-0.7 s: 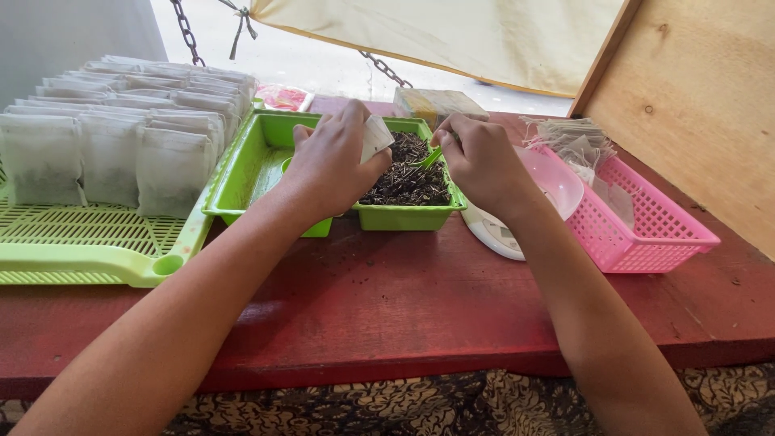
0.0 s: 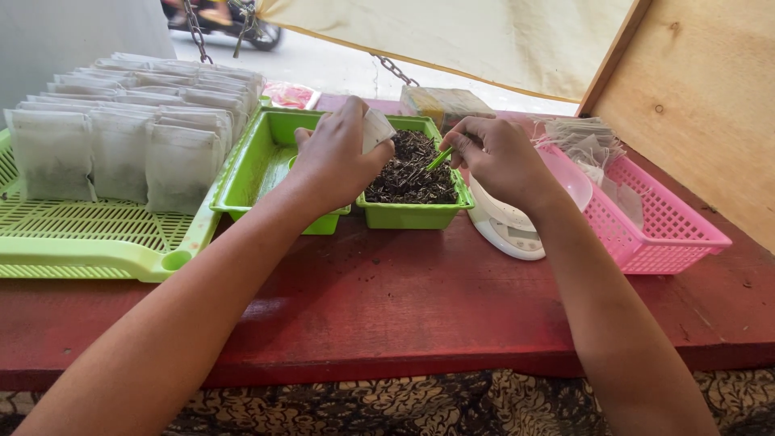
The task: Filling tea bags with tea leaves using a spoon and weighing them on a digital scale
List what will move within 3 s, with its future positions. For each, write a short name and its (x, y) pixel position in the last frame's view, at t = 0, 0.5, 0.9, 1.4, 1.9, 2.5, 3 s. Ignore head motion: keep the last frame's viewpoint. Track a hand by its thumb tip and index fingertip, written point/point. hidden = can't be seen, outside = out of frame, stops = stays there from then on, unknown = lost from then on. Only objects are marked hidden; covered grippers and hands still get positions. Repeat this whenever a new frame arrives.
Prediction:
white paper tea bag: (377, 131) (376, 130) (379, 137) (386, 146) (393, 155) (389, 148) (391, 146)
green plastic spoon: (438, 160) (435, 156) (442, 146) (452, 133) (440, 142) (426, 138) (418, 137)
left hand: (385, 145)/(372, 127) (385, 143)/(370, 127) (389, 151)/(376, 128) (394, 164)/(384, 143) (406, 177)/(395, 145) (404, 169)/(390, 135) (409, 166)/(389, 146)
right hand: (450, 137)/(447, 153) (461, 123)/(452, 138) (480, 109)/(465, 125) (494, 93)/(476, 111) (471, 103)/(456, 120) (446, 127)/(441, 110) (421, 148)/(419, 129)

